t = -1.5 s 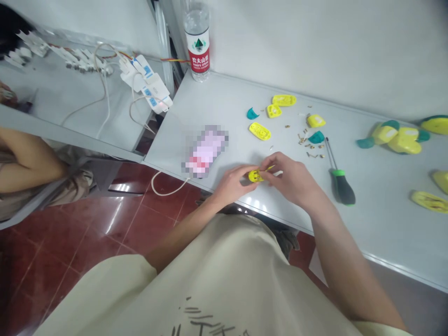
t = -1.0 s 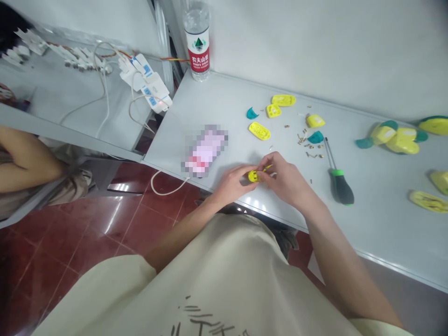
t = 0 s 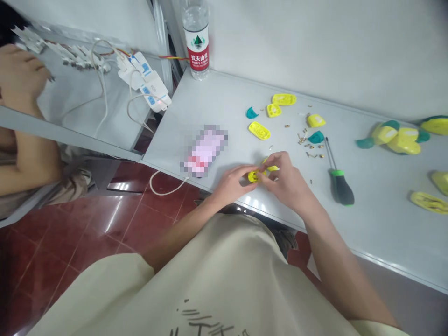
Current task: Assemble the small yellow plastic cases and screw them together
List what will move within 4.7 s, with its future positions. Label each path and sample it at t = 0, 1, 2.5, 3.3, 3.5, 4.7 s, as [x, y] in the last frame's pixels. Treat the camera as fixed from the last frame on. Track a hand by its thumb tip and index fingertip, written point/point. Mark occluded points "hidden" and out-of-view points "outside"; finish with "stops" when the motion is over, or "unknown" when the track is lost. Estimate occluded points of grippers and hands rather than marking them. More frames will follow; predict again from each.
long yellow plastic case shell: [253, 176] [254, 176] [264, 177] [266, 179] [268, 180] [271, 180]
left hand: [256, 182]/[261, 169] [254, 184]/[259, 171] [259, 174]/[259, 171] [261, 178]/[262, 176] [261, 178]/[263, 178] [265, 180]/[266, 179]
right hand: [258, 175]/[268, 165] [256, 177]/[263, 166] [272, 177]/[258, 172] [270, 187]/[263, 165] [271, 185]/[263, 167] [273, 183]/[265, 167]

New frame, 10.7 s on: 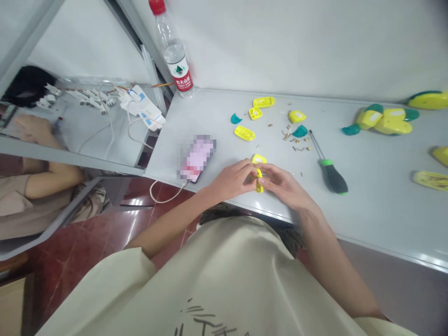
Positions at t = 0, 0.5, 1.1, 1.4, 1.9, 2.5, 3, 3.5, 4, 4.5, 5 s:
right hand: [260, 181]/[252, 166] [258, 182]/[252, 167] [260, 182]/[253, 167] [260, 181]/[253, 166] [269, 174]/[258, 164] [265, 180]/[263, 166] [265, 181]/[266, 168] [263, 183]/[265, 171] [258, 187]/[253, 181] stops

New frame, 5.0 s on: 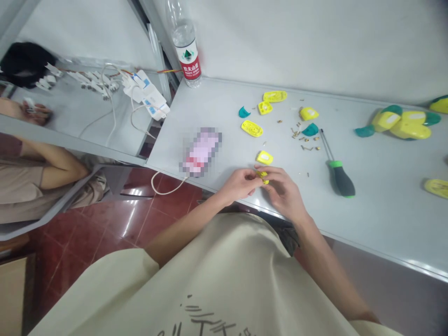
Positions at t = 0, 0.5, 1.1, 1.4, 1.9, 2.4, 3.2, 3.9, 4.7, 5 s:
long yellow plastic case shell: [263, 176] [268, 177] [267, 176] [266, 177] [266, 179] [267, 177] [267, 178] [271, 173] [251, 162] [253, 162]
green and black screwdriver: [337, 169] [337, 169] [337, 169] [337, 169] [337, 169] [337, 169] [337, 169] [337, 169] [337, 167] [336, 182]
left hand: [265, 180]/[260, 184] [266, 177]/[263, 182] [265, 177]/[263, 181] [267, 178]/[263, 182] [266, 180]/[263, 183] [267, 178]/[265, 183] [266, 179]/[262, 182] [255, 170]/[251, 169] [252, 161]/[254, 149] [253, 165]/[255, 151]
right hand: [263, 185]/[261, 177] [266, 181]/[260, 170] [266, 181]/[261, 170] [266, 182]/[259, 171] [265, 183]/[259, 172] [265, 183]/[262, 171] [267, 182]/[262, 171] [276, 176]/[271, 162] [327, 172]/[344, 164] [328, 186]/[324, 180]

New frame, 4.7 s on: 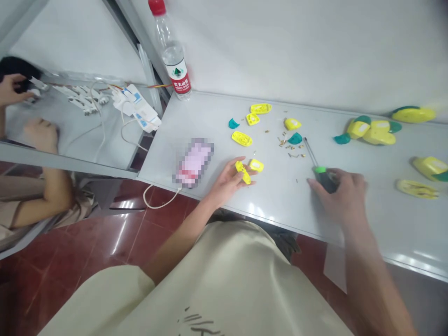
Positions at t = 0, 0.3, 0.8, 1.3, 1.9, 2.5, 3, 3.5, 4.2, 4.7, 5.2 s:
long yellow plastic case shell: [243, 173] [245, 172] [247, 175] [247, 175] [244, 175] [250, 167] [252, 184] [238, 194] [259, 171] [275, 173] [271, 174]
green and black screwdriver: [321, 173] [322, 188] [290, 195] [286, 197] [282, 199] [311, 181] stops
left hand: [244, 172]/[245, 159] [245, 176]/[246, 161] [248, 179]/[251, 162] [243, 173]/[250, 162] [243, 174]/[245, 166] [252, 166]/[251, 155] [245, 182]/[255, 171] [232, 190]/[244, 183] [260, 175]/[261, 159] [254, 174]/[257, 160] [249, 183]/[253, 176]
right hand: [313, 178]/[327, 170] [316, 192]/[311, 186] [289, 200]/[281, 189] unknown

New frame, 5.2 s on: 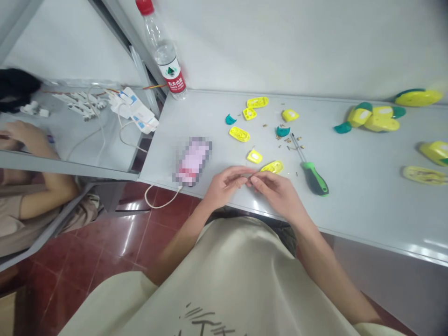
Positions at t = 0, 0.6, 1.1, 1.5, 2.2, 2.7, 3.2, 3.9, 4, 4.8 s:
green and black screwdriver: [310, 171] [310, 171] [310, 171] [310, 171] [276, 173] [263, 172] [265, 175] [286, 190] [287, 189] [287, 184]
small brass metal piece: [249, 180] [245, 182] [248, 179] [245, 176] [245, 175] [247, 175] [237, 170] stops
left hand: [248, 178]/[252, 171] [250, 188]/[262, 163] [247, 183]/[254, 169] [245, 178]/[244, 175] [245, 179]/[247, 174] [245, 179]/[248, 173] [237, 172]/[236, 171] [238, 171]/[238, 170] stops
right hand: [253, 179]/[250, 182] [250, 182]/[246, 181] [249, 182]/[251, 187] [286, 172]/[289, 169] [265, 177]/[271, 180] [246, 177]/[256, 179] [261, 178]/[264, 187] [288, 195]/[282, 191] [289, 195]/[285, 194] [287, 191]/[282, 178]

